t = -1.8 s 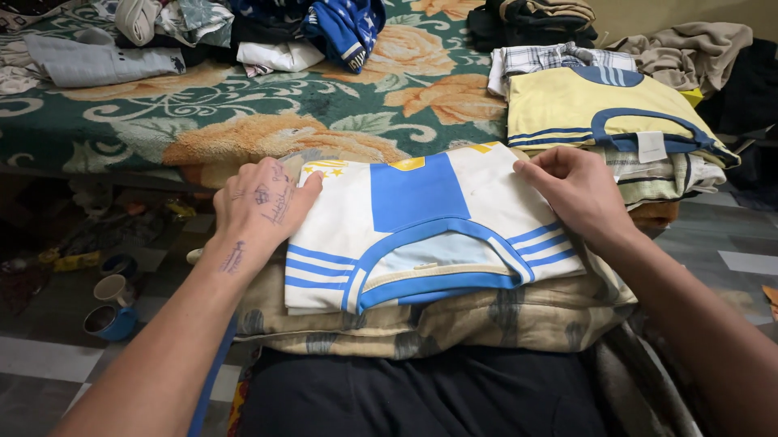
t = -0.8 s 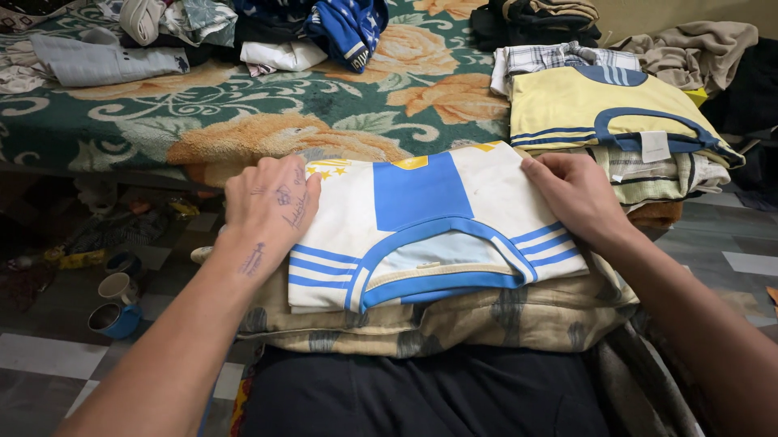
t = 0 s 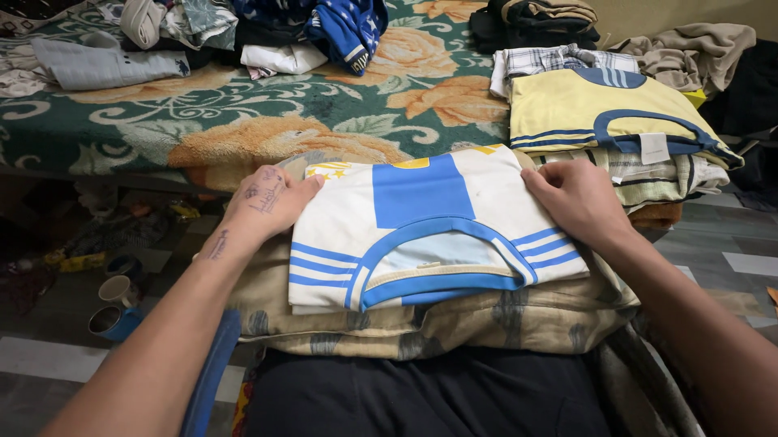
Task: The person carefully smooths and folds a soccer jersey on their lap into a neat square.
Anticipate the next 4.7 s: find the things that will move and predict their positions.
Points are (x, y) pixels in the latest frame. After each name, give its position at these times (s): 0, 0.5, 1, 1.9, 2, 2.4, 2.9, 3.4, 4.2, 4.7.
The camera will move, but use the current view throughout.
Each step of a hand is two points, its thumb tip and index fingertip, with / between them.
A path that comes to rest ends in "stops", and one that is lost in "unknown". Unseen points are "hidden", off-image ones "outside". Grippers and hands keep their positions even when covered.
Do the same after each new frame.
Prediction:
left hand: (317, 179)/(305, 206) (317, 169)/(317, 182) (319, 166)/(294, 188) (326, 168)/(317, 181) (325, 172)/(315, 183) (329, 169)/(319, 183) (329, 135)/(335, 118) (403, 186)/(378, 144) (407, 193)/(397, 161) (346, 164)/(319, 152)
right hand: (527, 173)/(534, 200) (531, 166)/(527, 188) (521, 167)/(533, 206) (521, 166)/(520, 189) (522, 171)/(524, 190) (515, 171)/(521, 213) (522, 155)/(516, 136) (471, 197)/(475, 149) (443, 195)/(441, 151) (483, 168)/(503, 145)

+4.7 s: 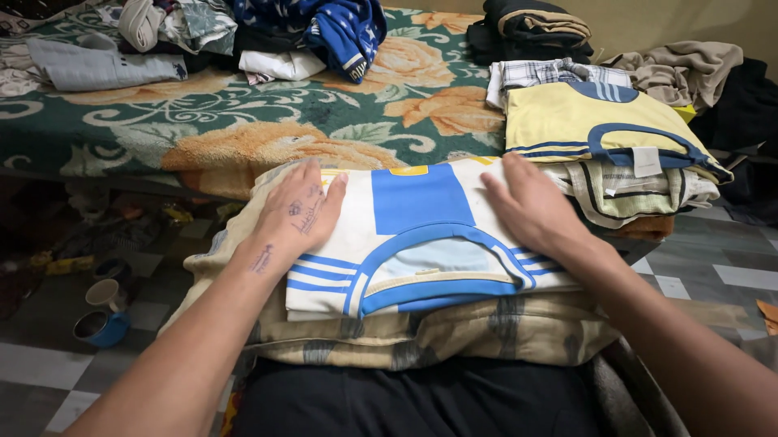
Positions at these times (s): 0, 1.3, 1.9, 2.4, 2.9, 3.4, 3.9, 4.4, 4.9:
white and blue soccer jersey: (425, 233) (427, 237) (427, 239) (430, 237) (428, 234) (425, 11) (425, 211) stops
left hand: (344, 172)/(316, 160) (370, 191)/(350, 176) (329, 172)/(308, 195) (342, 188)/(330, 204) (346, 188)/(339, 190) (310, 10)/outside (308, 238)/(295, 235) (355, 178)/(372, 149) (367, 191)/(334, 171)
right hand: (479, 179)/(499, 157) (470, 192)/(468, 168) (499, 173)/(502, 187) (495, 184)/(510, 200) (495, 182)/(499, 189) (536, 31)/(531, 3) (549, 229)/(532, 233) (491, 184)/(474, 163) (458, 194)/(492, 167)

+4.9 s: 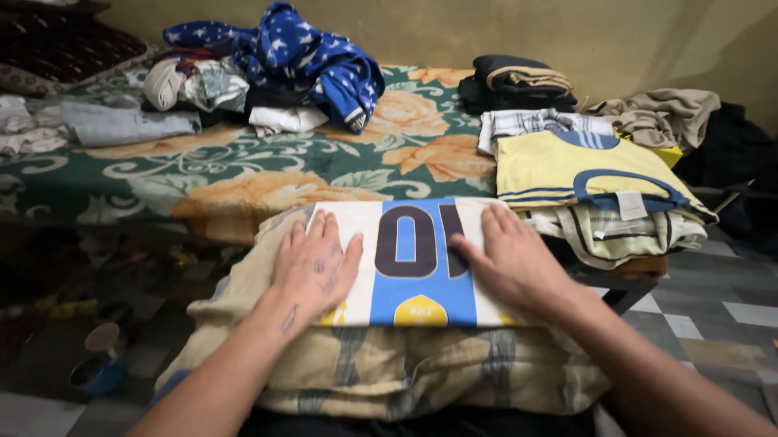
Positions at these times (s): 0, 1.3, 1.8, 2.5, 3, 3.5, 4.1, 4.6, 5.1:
left hand: (362, 239)/(332, 219) (367, 223)/(346, 212) (394, 237)/(387, 220) (371, 217)/(356, 195) (390, 247)/(373, 221) (390, 244)/(368, 221) (384, 245)/(370, 222) stops
right hand: (447, 241)/(480, 213) (444, 233)/(462, 209) (451, 235)/(453, 200) (462, 230)/(476, 201) (474, 222)/(494, 205) (440, 246)/(441, 214) (446, 247)/(437, 211) (460, 226)/(474, 207) (447, 250)/(434, 217)

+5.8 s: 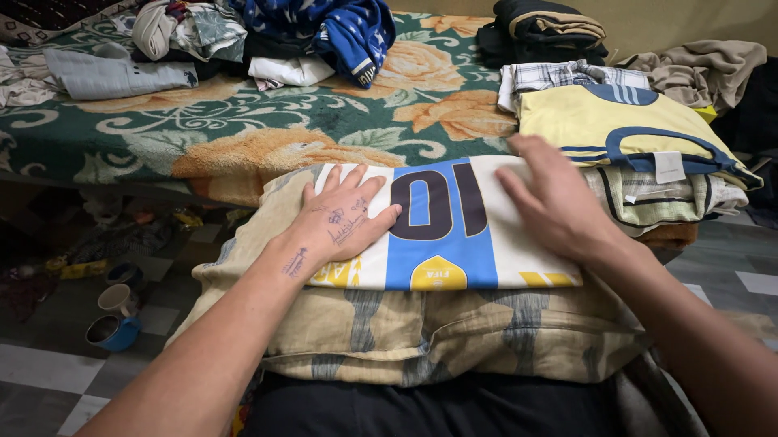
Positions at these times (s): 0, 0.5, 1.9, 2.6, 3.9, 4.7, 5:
white and blue soccer jersey: (438, 223) (442, 222) (441, 223) (439, 222) outside (435, 217) (424, 215)
left hand: (395, 206)/(382, 183) (352, 174)/(347, 192) (351, 176)/(324, 184) (387, 200)/(358, 176) outside (420, 178)/(411, 145) (376, 191)/(351, 173)
right hand: (494, 183)/(505, 150) (498, 181)/(513, 164) (453, 223)/(466, 182) (467, 206)/(488, 171) (592, 9)/outside (474, 197)/(458, 174) (463, 196)/(479, 174)

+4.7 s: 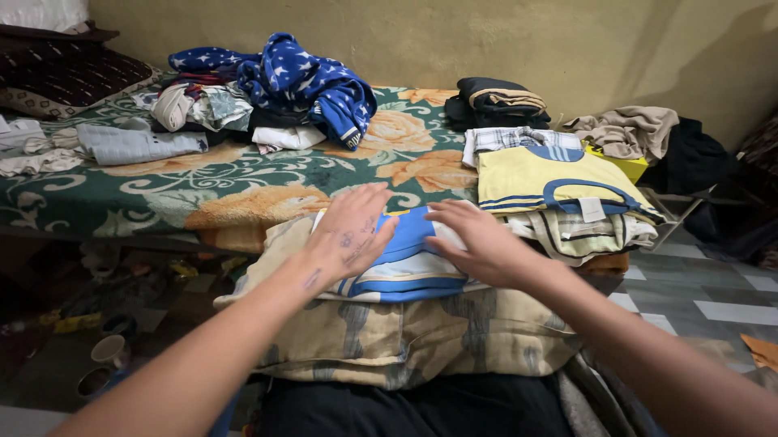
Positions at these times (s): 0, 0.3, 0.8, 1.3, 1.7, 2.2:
white and blue soccer jersey: (407, 252) (400, 252) (408, 256) (532, 85) (553, 175) (559, 179)
left hand: (394, 223)/(387, 199) (361, 234)/(341, 220) (346, 251)/(321, 262) (464, 55)/(460, 64) (504, 181)/(501, 184) (501, 196)/(490, 196)
right hand: (435, 236)/(423, 219) (428, 236)/(442, 219) (480, 256)/(491, 272) (619, 64)/(612, 78) (632, 185)/(629, 191) (642, 204)/(641, 215)

